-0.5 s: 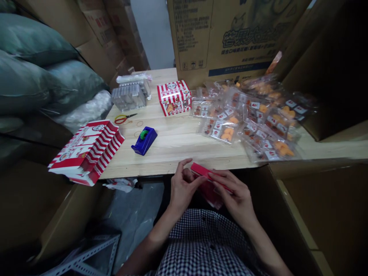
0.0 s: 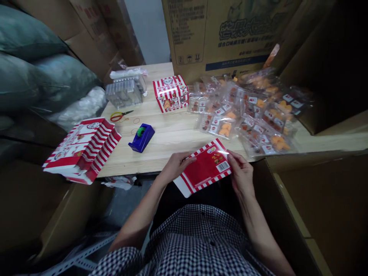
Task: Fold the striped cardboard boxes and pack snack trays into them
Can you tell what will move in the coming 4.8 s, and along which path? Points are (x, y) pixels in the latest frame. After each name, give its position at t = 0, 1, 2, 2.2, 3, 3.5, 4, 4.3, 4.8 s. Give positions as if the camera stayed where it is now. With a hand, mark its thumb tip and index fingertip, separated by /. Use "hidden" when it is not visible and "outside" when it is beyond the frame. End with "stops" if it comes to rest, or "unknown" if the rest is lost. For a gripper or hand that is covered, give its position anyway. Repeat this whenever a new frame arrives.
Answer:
red striped cardboard box: (204, 167) (195, 145) (195, 140) (195, 140) (193, 144) (235, 163) (219, 164) (215, 162) (208, 165)
clear wrapped snack tray: (217, 123) hidden (233, 160) (228, 161) (132, 152) (153, 136) (148, 149) (156, 162) (154, 161)
right hand: (230, 156)/(229, 152) (212, 143)/(212, 137) (245, 153)/(243, 146) (235, 158)/(235, 150) (191, 161)/(184, 133) (224, 179)/(247, 147) (212, 178)/(219, 148) (207, 174)/(208, 145) (203, 179)/(198, 149)

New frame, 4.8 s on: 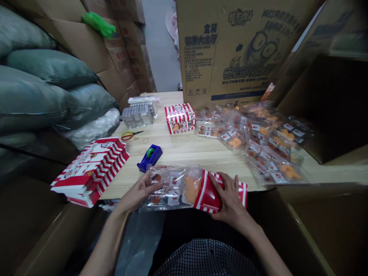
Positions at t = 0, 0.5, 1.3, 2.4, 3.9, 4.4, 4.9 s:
red striped cardboard box: (220, 192) (219, 198) (218, 197) (217, 203) (225, 200) (234, 197) (230, 203)
clear wrapped snack tray: (171, 188) (170, 190) (166, 187) (165, 191) (181, 181) (184, 183) (179, 187)
left hand: (165, 185)/(166, 170) (163, 187)/(165, 166) (154, 179)/(158, 153) (160, 181)/(170, 156) (178, 174)/(183, 150) (177, 177)/(183, 156) (175, 174)/(187, 163)
right hand: (214, 208)/(209, 175) (211, 213)/(208, 178) (210, 212)/(209, 177) (203, 221)/(206, 183) (212, 211)/(213, 179) (219, 209)/(224, 179) (217, 217)/(220, 184)

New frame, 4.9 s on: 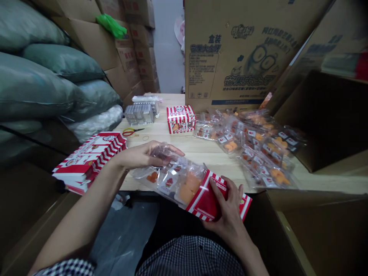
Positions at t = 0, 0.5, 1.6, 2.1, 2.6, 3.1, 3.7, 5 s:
red striped cardboard box: (219, 198) (210, 194) (203, 201) (200, 224) stops
left hand: (170, 165)/(182, 157) (192, 178)/(194, 161) (199, 200)/(200, 183) (194, 207)/(194, 204) (187, 199)/(193, 198) (187, 207)/(185, 206) (190, 203)/(195, 198) (195, 205)/(202, 198)
right hand: (206, 212)/(210, 180) (198, 207)/(202, 177) (225, 189)/(219, 176) (211, 205)/(207, 202) (211, 205)/(210, 202) (217, 203)/(209, 205) (213, 204)/(210, 199) (208, 205)/(202, 200)

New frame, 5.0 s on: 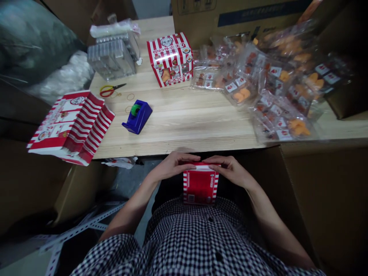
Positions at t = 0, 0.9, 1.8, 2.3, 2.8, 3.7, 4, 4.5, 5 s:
red striped cardboard box: (201, 184) (202, 184) (204, 185) (201, 185) (201, 185) (210, 128) (208, 125) (221, 134) (260, 148)
left hand: (196, 168)/(203, 160) (194, 173)/(204, 163) (170, 148)/(168, 136) (129, 119)/(127, 123) (126, 129)/(128, 133) (205, 123)/(186, 108) (206, 122)/(193, 111) (209, 136)/(208, 127) (233, 173)/(257, 178)
right hand: (210, 166)/(203, 162) (212, 169)/(206, 163) (209, 168)/(203, 163) (207, 174)/(201, 168) (208, 174)/(204, 168) (216, 135)/(222, 113) (217, 134)/(208, 118) (229, 140)/(232, 124) (302, 178)/(291, 166)

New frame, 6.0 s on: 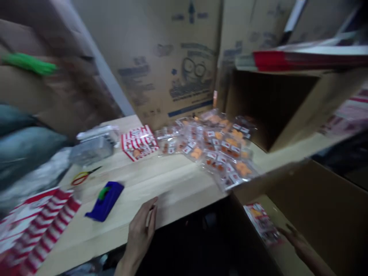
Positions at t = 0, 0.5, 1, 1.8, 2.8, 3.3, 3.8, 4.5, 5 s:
red striped cardboard box: (23, 219) outside outside (134, 210) (156, 247) (153, 269) (151, 248) (137, 217) (145, 230)
left hand: (154, 212)/(157, 200) (24, 232)/outside outside (153, 219)/(138, 200) (157, 226)/(157, 203) (153, 231)/(154, 242) (156, 213)/(156, 212) (163, 214)/(145, 196) (162, 220)/(150, 197)

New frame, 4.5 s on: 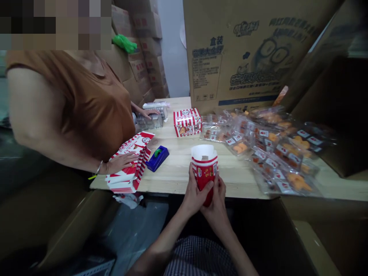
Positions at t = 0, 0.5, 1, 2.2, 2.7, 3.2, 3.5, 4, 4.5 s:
red striped cardboard box: (205, 173) (212, 186) (211, 200) (208, 195) (210, 194) (204, 201) (204, 217) (200, 214) (202, 214)
left hand: (213, 183)/(197, 164) (211, 186)/(201, 167) (209, 189)/(206, 177) (199, 192)/(203, 177) (200, 200)/(203, 182) (192, 187)/(193, 181) (190, 191)/(191, 186) (190, 190)/(190, 185) (190, 190)/(192, 191)
right hand: (199, 197)/(218, 173) (221, 187)/(234, 173) (226, 189)/(224, 175) unknown

